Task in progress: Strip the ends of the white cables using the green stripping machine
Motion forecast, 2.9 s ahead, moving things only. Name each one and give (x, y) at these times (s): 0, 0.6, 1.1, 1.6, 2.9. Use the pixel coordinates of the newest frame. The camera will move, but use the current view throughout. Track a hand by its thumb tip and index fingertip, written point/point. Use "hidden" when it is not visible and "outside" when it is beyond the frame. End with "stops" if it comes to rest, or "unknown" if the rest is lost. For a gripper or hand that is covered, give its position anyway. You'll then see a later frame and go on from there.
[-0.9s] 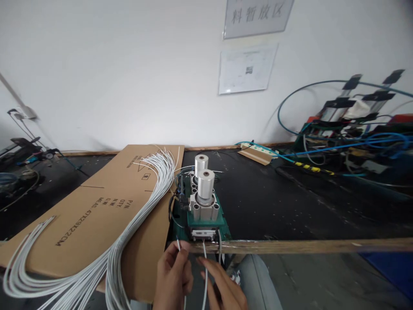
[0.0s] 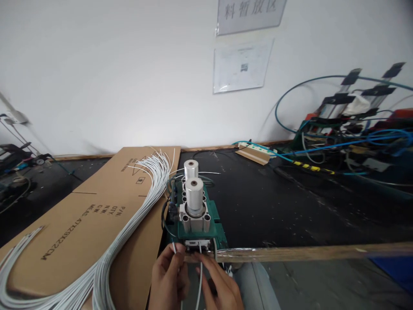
white cable: (201, 277) (197, 307) hidden hidden hidden
white cable: (175, 251) (172, 267) (174, 306) (185, 305) outside
left hand: (183, 245)/(176, 257) (187, 268)/(178, 273) (179, 305)/outside (189, 308)/(195, 301) (189, 283)/(184, 289)
right hand: (204, 274)/(199, 255) (200, 292)/(190, 269) outside outside outside

